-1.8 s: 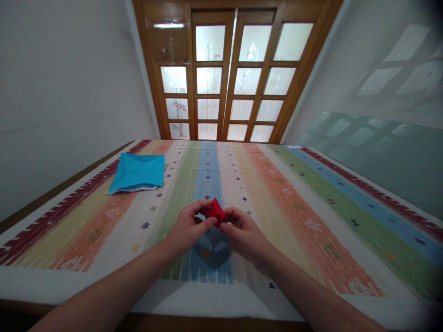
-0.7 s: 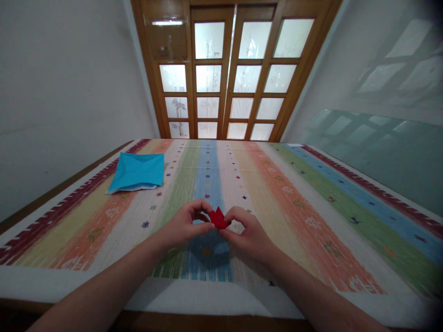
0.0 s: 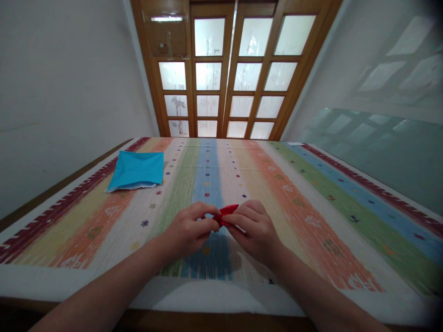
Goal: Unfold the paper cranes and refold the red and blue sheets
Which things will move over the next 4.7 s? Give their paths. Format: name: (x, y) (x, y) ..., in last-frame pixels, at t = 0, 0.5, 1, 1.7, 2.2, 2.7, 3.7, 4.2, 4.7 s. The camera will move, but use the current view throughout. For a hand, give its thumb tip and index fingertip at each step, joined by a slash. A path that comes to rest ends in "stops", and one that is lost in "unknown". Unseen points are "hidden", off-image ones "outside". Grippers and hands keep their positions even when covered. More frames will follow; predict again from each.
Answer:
red origami paper: (226, 213) (221, 217) (216, 220) (222, 224) (222, 221) (215, 216) (217, 219) (218, 229) (220, 224)
left hand: (209, 227)/(217, 232) (215, 222)/(218, 218) (211, 221)/(219, 213) (213, 217)/(216, 209) (217, 223)/(222, 219) (217, 217)/(217, 216) (215, 212)/(213, 217) (217, 224)/(214, 229) (215, 218)/(212, 223)
right hand: (228, 222)/(224, 221) (227, 219)/(228, 224) (224, 223)/(223, 228) (225, 215)/(227, 221) (224, 211)/(226, 215) (220, 223)/(217, 212) (226, 228)/(231, 220) (218, 239)/(222, 231) (222, 233)/(228, 226)

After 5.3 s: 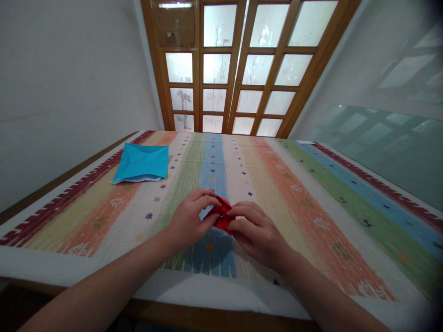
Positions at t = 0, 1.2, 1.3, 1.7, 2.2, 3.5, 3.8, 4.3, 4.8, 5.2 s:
red origami paper: (222, 215) (225, 221) (226, 220) (230, 216) (227, 215) (228, 223) (227, 223) (221, 230) (219, 219) (220, 221)
left hand: (217, 212)/(222, 209) (214, 213)/(218, 215) (214, 214)/(218, 215) (215, 213)/(219, 215) (214, 213)/(218, 214) (224, 228)/(224, 203) (224, 225)/(226, 207) (215, 220)/(228, 202) (216, 211)/(223, 211) (215, 213)/(221, 196)
right hand: (232, 229)/(225, 232) (227, 230)/(231, 222) (226, 224)/(232, 219) (235, 216)/(233, 205) (233, 213)/(234, 205) (239, 211)/(237, 200) (237, 208)/(237, 200) (228, 216)/(224, 209) (230, 210)/(229, 202) (231, 207)/(227, 201)

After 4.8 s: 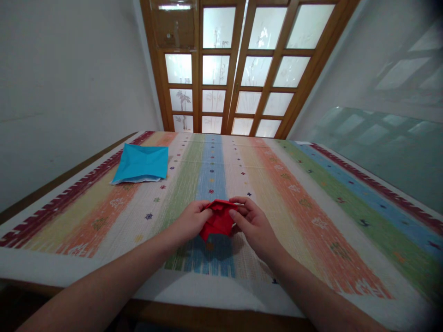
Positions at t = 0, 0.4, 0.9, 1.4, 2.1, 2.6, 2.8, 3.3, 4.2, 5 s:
red origami paper: (219, 219) (219, 221) (220, 227) (216, 229) (220, 228) (222, 222) (222, 222) (229, 226) (221, 228) (222, 227)
left hand: (216, 211)/(223, 211) (215, 213)/(221, 196) (217, 216)/(229, 208) (215, 211)/(223, 208) (216, 212)/(223, 207) (212, 212)/(218, 204) (212, 211)/(218, 203) (215, 213)/(223, 211) (215, 211)/(217, 215) (213, 212)/(217, 215)
right hand: (229, 210)/(229, 202) (231, 207)/(226, 201) (228, 210)/(222, 206) (230, 219)/(220, 218) (232, 224)/(224, 223) (235, 218)/(229, 219) (233, 218)/(227, 215) (233, 215)/(226, 212) (230, 219)/(223, 218) (230, 216)/(223, 216)

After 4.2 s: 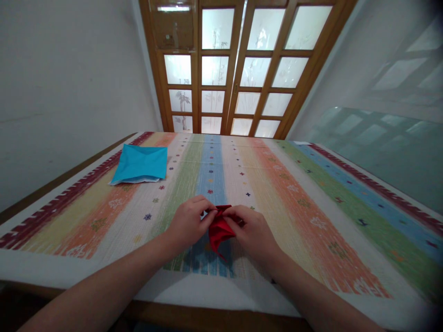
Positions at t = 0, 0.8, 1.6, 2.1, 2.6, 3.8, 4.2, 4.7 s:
red origami paper: (220, 228) (221, 227) (221, 229) (220, 226) (224, 224) (227, 231) (222, 223) (224, 217)
left hand: (213, 211)/(216, 215) (211, 212)/(216, 215) (218, 219)/(217, 219) (213, 213)/(215, 216) (215, 214)/(217, 217) (221, 220)/(221, 211) (213, 214)/(220, 209) (223, 220)/(223, 202)
right hand: (229, 219)/(222, 218) (229, 216)/(222, 216) (229, 217)/(224, 215) (230, 215)/(226, 213) (234, 214)/(228, 204) (236, 218)/(227, 211) (229, 216)/(224, 206) (237, 211)/(231, 195)

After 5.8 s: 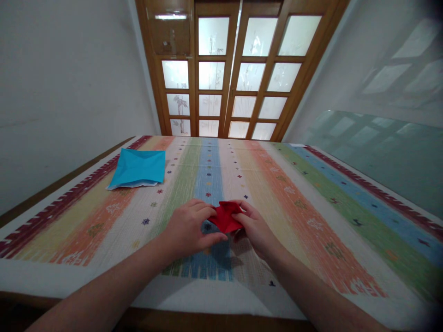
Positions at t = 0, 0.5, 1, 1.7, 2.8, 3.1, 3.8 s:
red origami paper: (226, 217) (222, 211) (213, 216) (214, 231) (218, 214) (216, 216) (224, 239)
left hand: (225, 236)/(220, 221) (208, 207)/(209, 211) (202, 195)/(197, 202) (208, 214)/(213, 199) (205, 201)/(204, 195) (204, 202)/(204, 206) (212, 220)/(219, 217)
right hand: (231, 215)/(226, 207) (232, 215)/(226, 203) (231, 218)/(224, 206) (228, 225)/(221, 216) (231, 210)/(228, 219) (226, 215)/(223, 213) (227, 213)/(229, 223)

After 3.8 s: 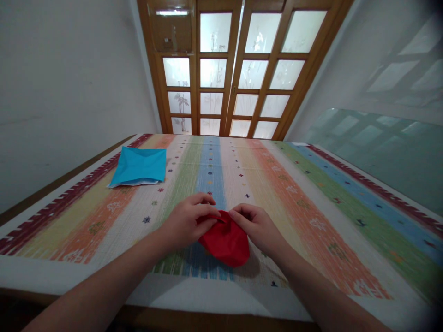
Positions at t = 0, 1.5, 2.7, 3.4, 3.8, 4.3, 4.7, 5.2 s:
red origami paper: (225, 238) (221, 236) (219, 237) (223, 224) (217, 219) (222, 218) (216, 215) (216, 212)
left hand: (213, 219)/(220, 216) (214, 219)/(215, 224) (207, 206)/(207, 206) (206, 204)/(207, 208) (191, 185)/(189, 191) (207, 198)/(209, 202) (202, 191)/(205, 197) (197, 187)/(201, 195)
right hand: (229, 212)/(230, 222) (231, 224)/(229, 233) (227, 218)/(226, 227) (237, 209)/(234, 219) (236, 207)/(235, 217) (240, 206)/(235, 214) (232, 208)/(229, 197) (231, 208)/(228, 197)

